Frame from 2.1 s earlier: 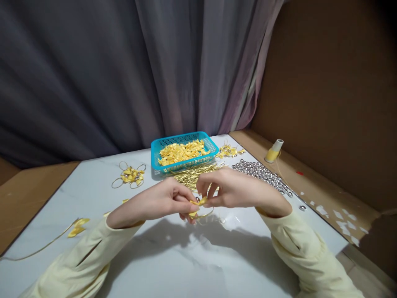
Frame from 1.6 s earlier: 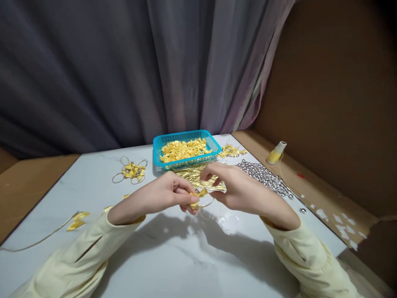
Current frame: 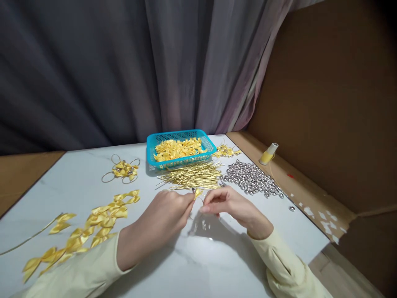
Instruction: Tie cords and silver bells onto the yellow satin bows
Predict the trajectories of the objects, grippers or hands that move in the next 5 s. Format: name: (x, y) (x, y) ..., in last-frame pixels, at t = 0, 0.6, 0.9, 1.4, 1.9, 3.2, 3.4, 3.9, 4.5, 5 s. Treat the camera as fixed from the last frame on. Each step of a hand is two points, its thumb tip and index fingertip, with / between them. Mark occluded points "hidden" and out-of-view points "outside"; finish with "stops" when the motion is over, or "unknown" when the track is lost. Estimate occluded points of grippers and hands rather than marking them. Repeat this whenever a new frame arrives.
yellow satin bow with gold cord loop and silver bell: (197, 195) (194, 199) (195, 204) (195, 208) (196, 208) (200, 207) (201, 205) (206, 198) (207, 197) (207, 202)
needle with yellow thread: (202, 204) (207, 206) (206, 196) hidden hidden hidden hidden hidden hidden hidden
left hand: (190, 202)/(188, 213) (188, 202)/(183, 217) (186, 207)/(181, 222) (187, 210)/(182, 225) (188, 209)/(179, 226) (203, 209)/(206, 218) (206, 206)/(208, 214) (207, 201)/(208, 213) (209, 199)/(209, 211) (205, 208)/(211, 217)
right hand: (201, 212)/(204, 211) (210, 211)/(217, 213) (213, 188)/(217, 198) (205, 230)/(209, 209) (202, 216)/(207, 226) (211, 211)/(211, 222) (211, 214)/(210, 226) (205, 215)/(201, 228) (223, 197)/(216, 202) (213, 210)/(204, 204)

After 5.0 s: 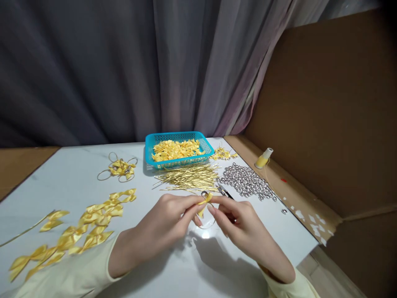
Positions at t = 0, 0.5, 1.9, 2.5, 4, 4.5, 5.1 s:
yellow satin bow with gold cord loop and silver bell: (205, 202) (204, 204) (205, 200) (206, 201) (209, 210) (211, 217) (211, 219)
left hand: (203, 207)/(209, 216) (203, 207)/(203, 223) (206, 201)/(205, 218) (209, 202)/(210, 220) (212, 211)/(207, 233) (215, 217)/(214, 238) (212, 219)/(212, 238)
right hand: (211, 209)/(202, 203) (215, 215)/(208, 220) (211, 218)/(208, 230) (213, 224)/(205, 232) (222, 228)/(217, 199) (217, 217)/(217, 213) (219, 216)/(218, 220)

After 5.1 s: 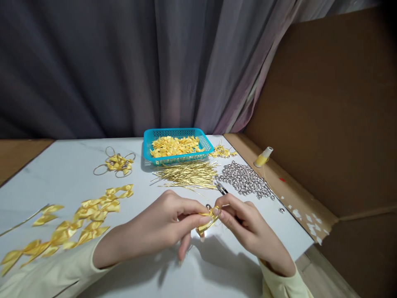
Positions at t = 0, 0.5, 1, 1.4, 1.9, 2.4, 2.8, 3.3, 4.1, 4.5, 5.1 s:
yellow satin bow with gold cord loop and silver bell: (209, 218) (209, 220) (209, 219) (209, 219) (209, 218) (209, 217) (209, 214) (207, 207) (190, 170) (185, 164) (163, 180)
needle with yellow thread: hidden hidden hidden hidden hidden hidden hidden hidden (230, 256) (275, 258) (245, 197)
left hand: (210, 218)/(209, 237) (210, 218)/(211, 234) (211, 218)/(211, 234) (211, 217)/(211, 233) (211, 215)/(211, 233) (214, 216)/(213, 229) (212, 213)/(207, 231) (210, 205)/(206, 222) (189, 170)/(193, 181) (186, 164)/(183, 176) (168, 176)/(168, 184)
right hand: (217, 215)/(216, 219) (213, 217)/(214, 221) (212, 216)/(214, 222) (212, 218)/(213, 224) (215, 215)/(214, 221) (215, 216)/(213, 221) (219, 216)/(215, 210) (218, 219)/(219, 212) (236, 254)/(233, 273) (287, 287)/(272, 293) (260, 200)/(258, 191)

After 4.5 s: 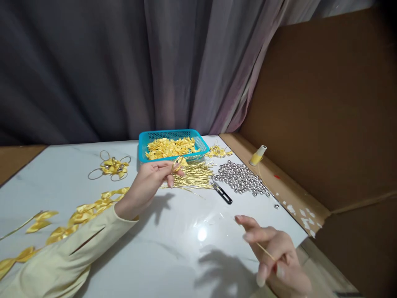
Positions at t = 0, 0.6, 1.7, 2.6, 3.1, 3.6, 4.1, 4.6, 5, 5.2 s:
yellow satin bow with gold cord loop and silver bell: (179, 165) (159, 181) (169, 192) (171, 191) (177, 193) (177, 196) (177, 198) stops
needle with yellow thread: (264, 249) (234, 193) (203, 186) (204, 182) (185, 197) (185, 197) (186, 199) stops
left hand: (181, 165)/(178, 177) (163, 177)/(163, 186) (171, 191)/(171, 199) (172, 191)/(173, 202) (176, 193)/(177, 204) (176, 195)/(177, 205) (177, 197)/(177, 208) stops
right hand: (274, 275)/(260, 281) (248, 196)/(246, 186) (202, 184)/(207, 182) (206, 180)/(205, 181) (185, 196)/(189, 202) (189, 197)/(194, 207) (189, 201)/(190, 208) (191, 204)/(193, 210) stops

